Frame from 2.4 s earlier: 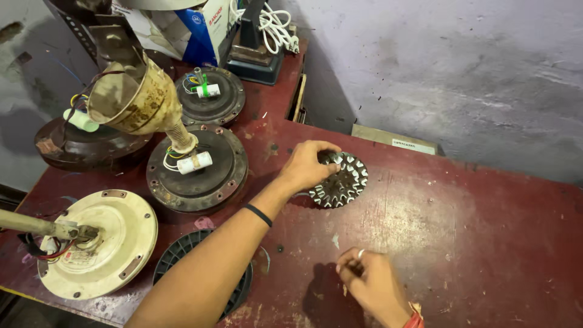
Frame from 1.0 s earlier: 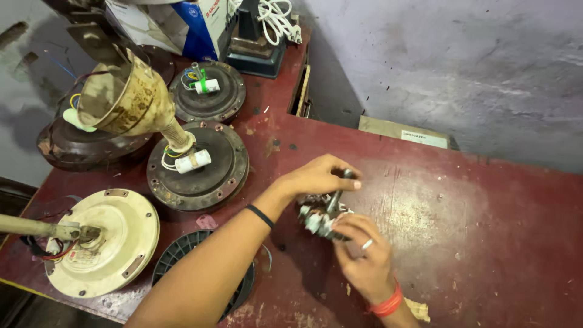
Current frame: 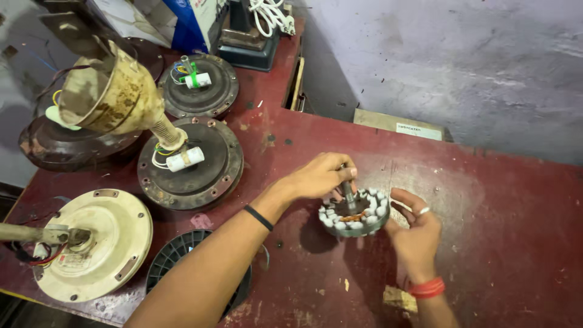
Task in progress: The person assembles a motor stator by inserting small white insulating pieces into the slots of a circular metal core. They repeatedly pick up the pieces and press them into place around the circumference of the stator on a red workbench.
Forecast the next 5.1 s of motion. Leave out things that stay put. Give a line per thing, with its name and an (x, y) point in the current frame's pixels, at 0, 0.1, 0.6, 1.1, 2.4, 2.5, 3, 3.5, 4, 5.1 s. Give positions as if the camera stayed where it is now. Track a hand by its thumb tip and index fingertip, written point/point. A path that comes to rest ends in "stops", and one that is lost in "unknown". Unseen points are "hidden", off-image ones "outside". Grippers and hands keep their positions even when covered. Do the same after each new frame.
round metal motor stator with white slot insulators: (353, 212) (358, 211) (361, 210) (356, 198) (345, 189) (345, 190) (345, 189) (348, 187) (344, 192) (325, 162)
left hand: (353, 170)/(351, 179) (354, 172)/(353, 181) (354, 181)/(354, 180) (350, 186)/(376, 151) (347, 184)/(354, 166) (347, 186)/(355, 167) (352, 181)/(345, 164) (354, 187)/(354, 166) (340, 177)/(360, 167) (322, 150)/(327, 136)
right hand: (384, 213)/(393, 193) (390, 208)/(395, 191) (394, 213)/(393, 192) (366, 182)/(371, 165) (353, 193)/(363, 183) (354, 191)/(364, 184) (357, 206)/(370, 198) (328, 216)/(341, 197) (360, 205)/(364, 199) (345, 188)/(350, 182)

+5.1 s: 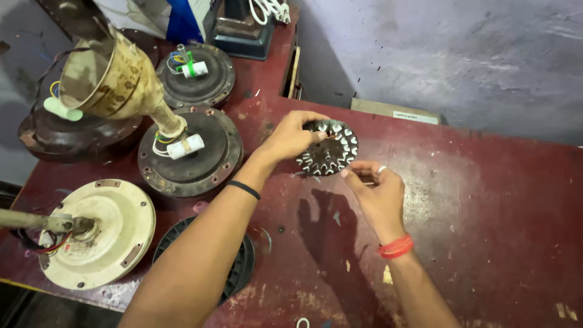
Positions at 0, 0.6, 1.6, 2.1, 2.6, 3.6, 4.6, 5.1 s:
left hand: (322, 136)/(328, 122) (328, 127)/(326, 109) (315, 141)/(334, 136) (316, 137)/(341, 110) (320, 136)/(338, 112) (316, 122)/(324, 111) (321, 138)/(322, 113) (321, 136)/(322, 111)
right hand: (346, 172)/(351, 167) (333, 141)/(332, 146) (362, 153)/(358, 157) (358, 121)/(355, 127) (351, 122)/(352, 118) (325, 142)/(325, 132) (337, 132)/(340, 126) (328, 145)/(329, 140)

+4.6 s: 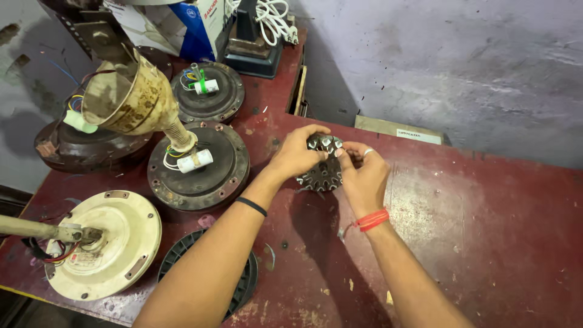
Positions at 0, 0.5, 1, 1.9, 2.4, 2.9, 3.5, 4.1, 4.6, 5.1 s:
left hand: (326, 155)/(327, 131) (325, 154)/(326, 130) (326, 153)/(323, 137) (321, 154)/(323, 147) (322, 155)/(322, 147) (327, 153)/(326, 137) (327, 154)/(324, 138) (329, 154)/(324, 139) (329, 152)/(325, 138) (316, 154)/(335, 146)
right hand: (341, 151)/(344, 145) (332, 163)/(334, 159) (334, 157)/(334, 155) (341, 173)/(339, 170) (346, 181)/(341, 176) (333, 226)/(329, 221) (335, 168)/(342, 163) (340, 194)/(334, 195) (329, 285)/(331, 282) (324, 157)/(334, 162)

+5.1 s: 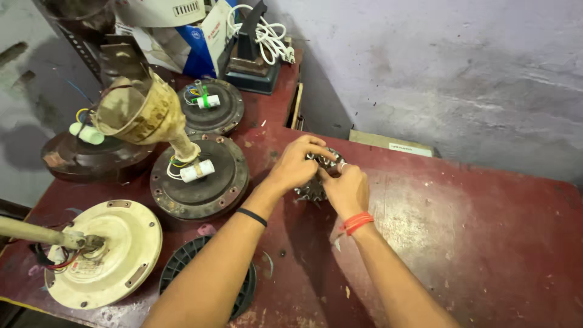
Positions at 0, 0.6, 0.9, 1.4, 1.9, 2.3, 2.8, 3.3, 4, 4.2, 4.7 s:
left hand: (312, 165)/(330, 158) (310, 164)/(326, 159) (310, 160)/(327, 149) (309, 154)/(320, 145) (322, 153)/(315, 146) (318, 164)/(316, 150) (316, 159)/(324, 156) (317, 156)/(322, 158) (321, 163)/(320, 156) (320, 161)/(321, 156) (317, 158)/(319, 163)
right hand: (320, 168)/(329, 173) (344, 153)/(343, 154) (335, 141)/(337, 140) (336, 153)/(337, 153) (332, 170)/(334, 167) (333, 164)/(336, 162) (333, 165)/(335, 162) (329, 168)/(333, 165) (335, 157)/(336, 154) (330, 163)/(329, 162) (326, 164)/(326, 161)

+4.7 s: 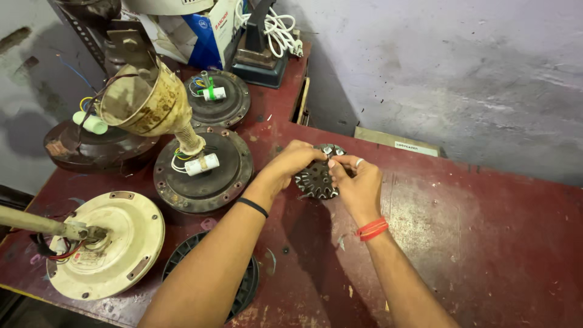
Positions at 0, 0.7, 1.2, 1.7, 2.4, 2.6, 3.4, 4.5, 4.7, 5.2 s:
left hand: (323, 155)/(324, 161) (324, 158)/(325, 145) (323, 162)/(324, 150) (322, 160)/(322, 156) (322, 162)/(322, 149) (326, 160)/(325, 146) (323, 160)/(325, 146) (313, 168)/(329, 168) (316, 157)/(335, 146) (315, 158)/(335, 148)
right hand: (332, 162)/(332, 158) (341, 187)/(340, 184) (339, 170)/(336, 169) (327, 171)/(336, 165) (341, 187)/(338, 186) (340, 195)/(337, 194) (332, 274)/(329, 271) (347, 179)/(343, 179) (350, 157)/(348, 159) (344, 143)/(345, 145)

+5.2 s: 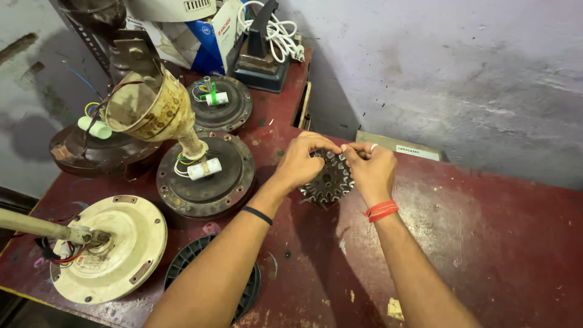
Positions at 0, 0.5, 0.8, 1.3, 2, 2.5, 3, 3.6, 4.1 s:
left hand: (316, 160)/(336, 150) (316, 155)/(329, 147) (317, 153)/(327, 146) (327, 160)/(325, 144) (320, 153)/(326, 154) (317, 156)/(327, 155) (316, 158)/(320, 164) (316, 160)/(315, 166) (326, 161)/(326, 162)
right hand: (345, 146)/(346, 148) (344, 155)/(347, 153) (343, 167)/(345, 166) (340, 170)/(341, 163) (343, 158)/(346, 155) (337, 167)/(340, 163) stops

